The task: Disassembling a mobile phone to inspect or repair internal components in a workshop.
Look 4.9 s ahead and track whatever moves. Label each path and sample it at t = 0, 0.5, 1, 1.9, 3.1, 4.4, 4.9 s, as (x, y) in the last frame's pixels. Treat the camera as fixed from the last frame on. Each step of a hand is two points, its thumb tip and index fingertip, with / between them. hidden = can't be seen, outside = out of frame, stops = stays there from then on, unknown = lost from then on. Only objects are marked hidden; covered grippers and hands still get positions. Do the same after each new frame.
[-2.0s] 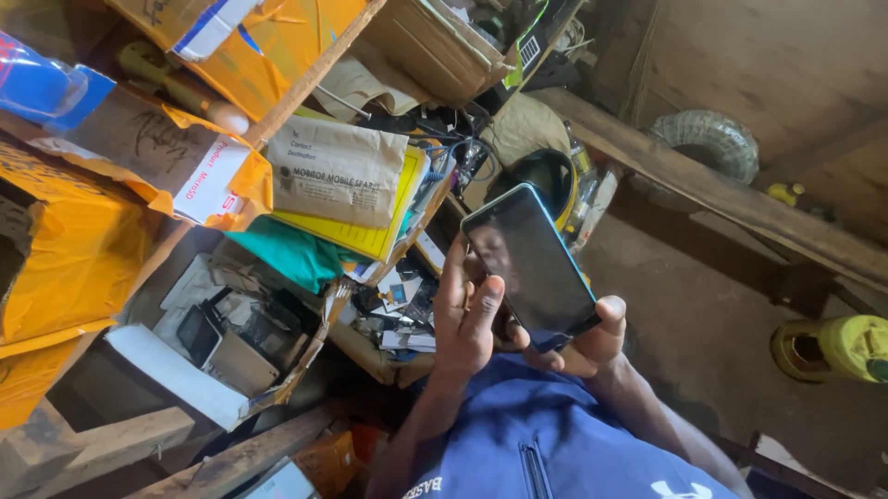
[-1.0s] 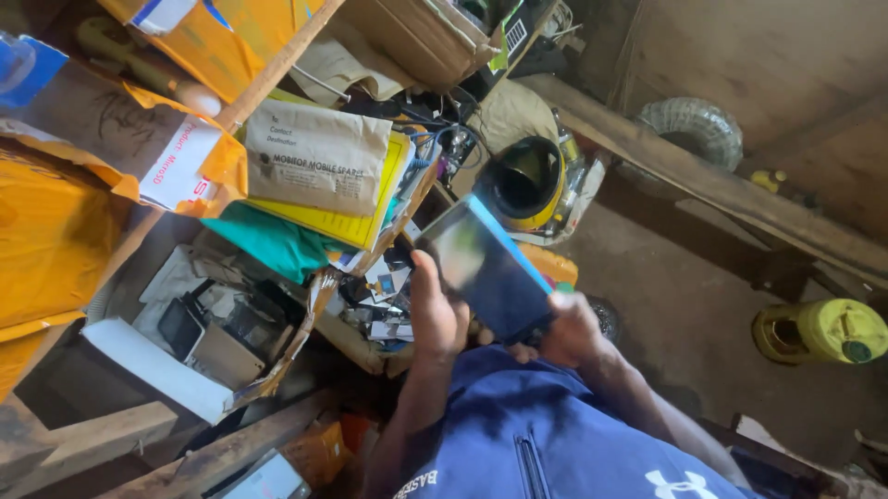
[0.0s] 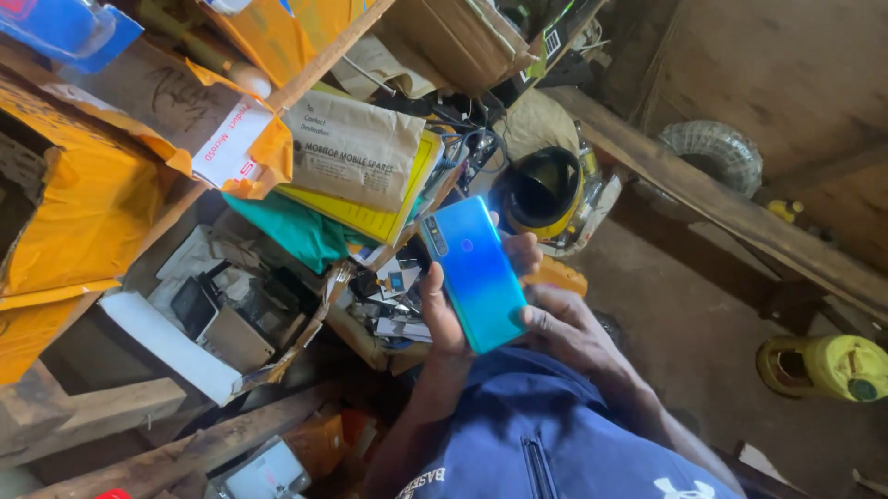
blue smartphone: (476, 274) (491, 272) (521, 248) (538, 265) (557, 282) (568, 312) (572, 314)
thin screwdriver: hidden hidden hidden hidden (509, 261) (520, 267) (526, 271)
left hand: (431, 261)/(492, 217) (471, 272)/(511, 234) (527, 292)/(503, 230) (534, 284)/(518, 227) (519, 300)/(523, 287) (535, 319)/(534, 319) (538, 319)/(535, 318)
right hand: (512, 311)/(512, 328) (518, 316)/(523, 339) (521, 321)/(525, 291) (570, 293)/(551, 279) (576, 299)/(556, 296) (626, 292)/(586, 281) (637, 297)/(593, 289)

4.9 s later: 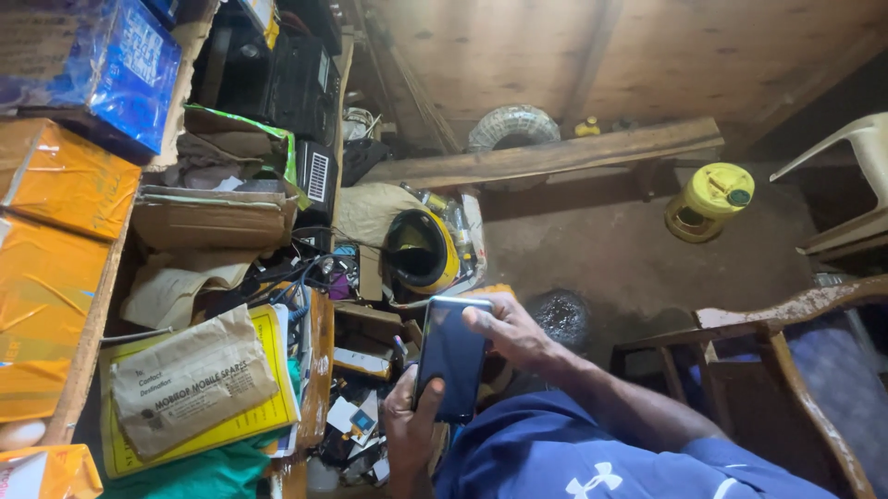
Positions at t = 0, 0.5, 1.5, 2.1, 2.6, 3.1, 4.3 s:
blue smartphone: (452, 356) (447, 363) (469, 349) (491, 367) (479, 368) (439, 344) (423, 363)
left hand: (437, 379)/(443, 376) (430, 377)/(428, 397) (451, 363)/(445, 378) (470, 374)/(450, 399) (462, 376)/(442, 403) (414, 364)/(416, 382) (390, 357)/(409, 367)
right hand: (466, 315)/(447, 328) (456, 312)/(488, 323) (480, 315)/(510, 315) (501, 318)/(488, 313) (487, 331)/(503, 328) (484, 315)/(481, 325) (443, 382)/(471, 387)

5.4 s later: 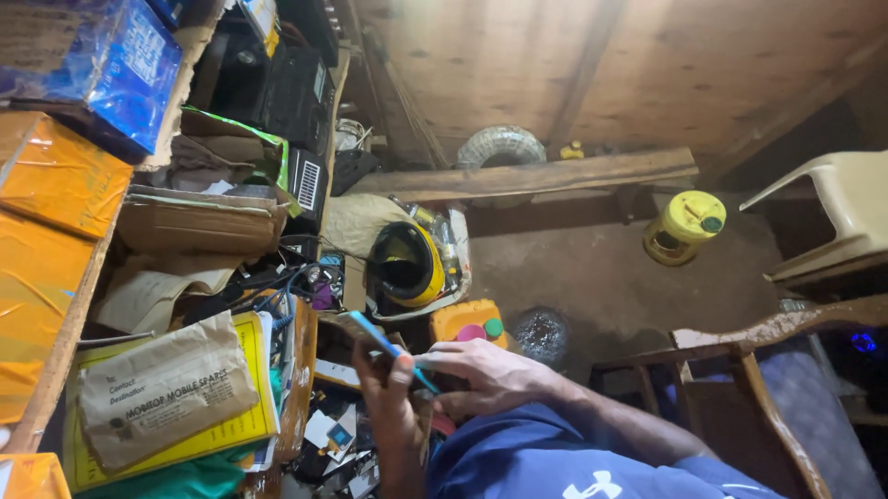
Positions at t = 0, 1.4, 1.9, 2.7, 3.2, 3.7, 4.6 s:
blue smartphone: (393, 353) outside outside outside stops
left hand: (405, 358)/(373, 333) (290, 497)/(274, 491) outside outside (264, 441)/(220, 465) (243, 464)/(221, 488) outside
right hand: (433, 405)/(406, 368) (398, 393)/(386, 380) (396, 415)/(386, 403) (413, 360)/(399, 351) (390, 384)/(377, 379) (409, 376)/(399, 368) (390, 421)/(376, 412)

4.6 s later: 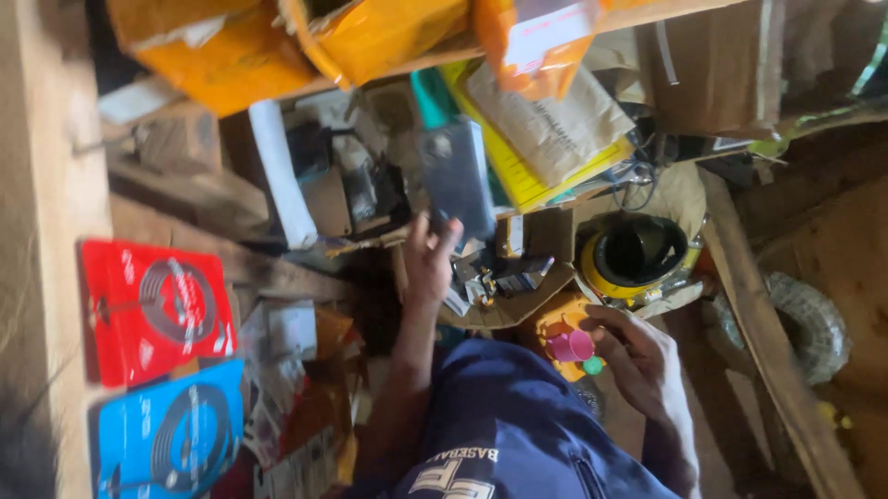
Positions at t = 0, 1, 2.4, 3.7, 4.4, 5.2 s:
dark grey smartphone: (455, 180) (651, 244) (667, 271) (638, 292) (636, 295) (407, 229)
left hand: (455, 220)/(450, 213) (572, 249)/(655, 229) (589, 257)/(642, 221) (592, 248)/(680, 293) (594, 261)/(675, 311) (419, 225)/(408, 217)
right hand: (597, 332)/(588, 310) (581, 328)/(619, 288) (654, 330)/(664, 287) (644, 346)/(624, 313) (638, 345)/(614, 330) (620, 321)/(606, 307)

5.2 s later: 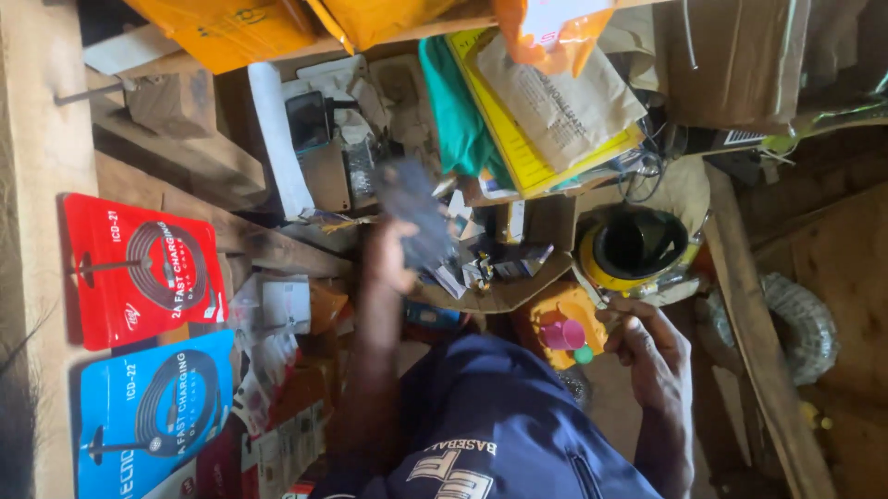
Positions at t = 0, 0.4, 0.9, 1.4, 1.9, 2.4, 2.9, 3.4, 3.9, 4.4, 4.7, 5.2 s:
dark grey smartphone: (413, 211) (303, 122) (316, 114) stops
small cream plastic piece: hidden hidden hidden hidden hidden hidden hidden hidden (416, 202) (570, 279) (586, 280) (564, 286)
left hand: (426, 208)/(415, 199) (309, 124)/(301, 130) (317, 125)/(299, 110) (364, 149)/(354, 135) (437, 152)/(437, 149) (448, 170)/(445, 161) (454, 160)/(446, 140) (442, 143)/(438, 138) (418, 198)/(418, 201) (554, 274)/(554, 265) (574, 282)/(583, 270) (558, 284)/(558, 273)
right hand: (627, 317)/(613, 302) (607, 321)/(592, 308) (625, 317)/(608, 305) (616, 312)/(601, 302) (599, 314)/(584, 302) (614, 317)/(602, 306) (604, 315)/(592, 306) (607, 316)/(596, 306) (592, 307)/(582, 297) (572, 300)/(583, 280) (580, 299)/(590, 292) (559, 313)/(578, 291)

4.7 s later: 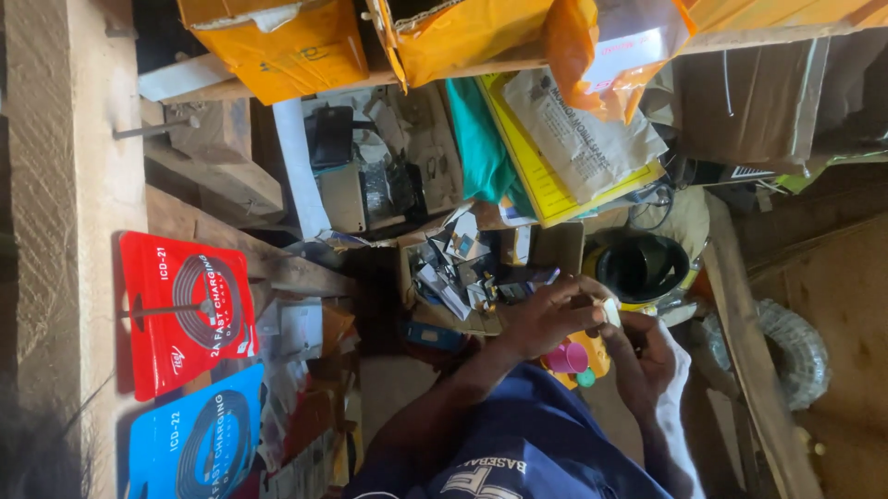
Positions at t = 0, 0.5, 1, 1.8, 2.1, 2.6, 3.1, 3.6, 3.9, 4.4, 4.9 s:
small cream plastic piece: (610, 310) (592, 318) (613, 335) (620, 336) (620, 339) (628, 340) (628, 342) (629, 347) (635, 344) (636, 356) (631, 351)
thin screwdriver: hidden (572, 275) (611, 283) (619, 289) (628, 289) (629, 288) (631, 292) (633, 293) (636, 293) hidden hidden
left hand: (600, 313)/(608, 301) (587, 315)/(586, 304) (618, 332)/(616, 322) (621, 342)/(621, 324) (626, 342)/(623, 331) (630, 344)/(623, 332) (637, 345)/(628, 338) (636, 347)/(625, 338) (642, 356)/(633, 333) (655, 365)/(656, 348) (622, 353)/(627, 334)
right hand: (605, 329)/(613, 322) (587, 344)/(605, 322) (603, 356)/(611, 345) (605, 353)/(620, 341) (600, 354)/(620, 345) (609, 357)/(631, 349) (605, 358)/(628, 346) (611, 360)/(635, 355) (619, 355)/(635, 355) (618, 358)/(631, 359) (628, 370)/(648, 354)

